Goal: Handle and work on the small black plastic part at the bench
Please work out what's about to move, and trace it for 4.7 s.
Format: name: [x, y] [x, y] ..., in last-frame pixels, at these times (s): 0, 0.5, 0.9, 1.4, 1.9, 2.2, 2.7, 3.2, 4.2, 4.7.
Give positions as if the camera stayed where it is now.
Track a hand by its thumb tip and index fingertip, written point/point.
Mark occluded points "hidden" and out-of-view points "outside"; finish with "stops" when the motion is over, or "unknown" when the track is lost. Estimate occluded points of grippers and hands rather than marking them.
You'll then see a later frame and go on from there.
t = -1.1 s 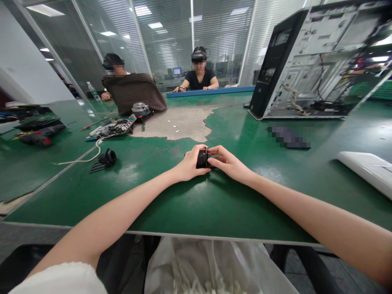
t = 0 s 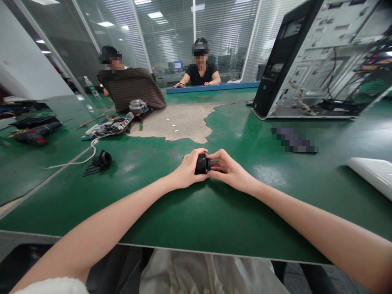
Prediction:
right hand: [210, 172]/[209, 160] [210, 165]/[207, 155] [211, 163]/[206, 154] [209, 163]/[208, 159] [209, 166]/[209, 160] [208, 170]/[208, 160] stops

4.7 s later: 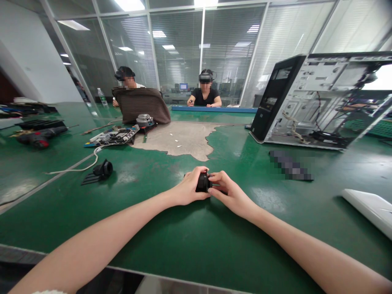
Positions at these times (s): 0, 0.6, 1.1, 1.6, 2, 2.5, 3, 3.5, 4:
right hand: [211, 190]/[210, 182] [209, 184]/[210, 177] [210, 186]/[211, 181] [211, 192]/[209, 183] [211, 186]/[208, 181] [210, 184]/[209, 180] stops

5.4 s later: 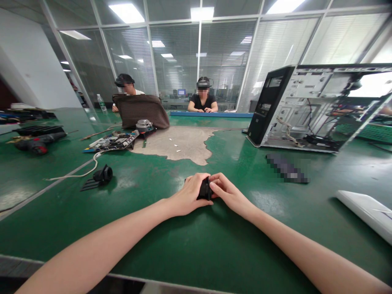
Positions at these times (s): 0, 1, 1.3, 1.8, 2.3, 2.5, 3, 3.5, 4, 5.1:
left hand: [213, 205]/[214, 177] [209, 199]/[209, 176] [210, 201]/[207, 173] [211, 201]/[211, 175] [209, 200]/[211, 177] [209, 199]/[211, 177] [210, 199]/[211, 177] [207, 191]/[212, 175] stops
right hand: [211, 184]/[209, 183] [210, 184]/[210, 181] [209, 187]/[206, 182] [209, 186]/[210, 183] [209, 193]/[209, 182] [209, 188]/[211, 182] [210, 188]/[211, 183] [211, 188]/[211, 184] [210, 191]/[212, 185] [212, 192]/[213, 185]

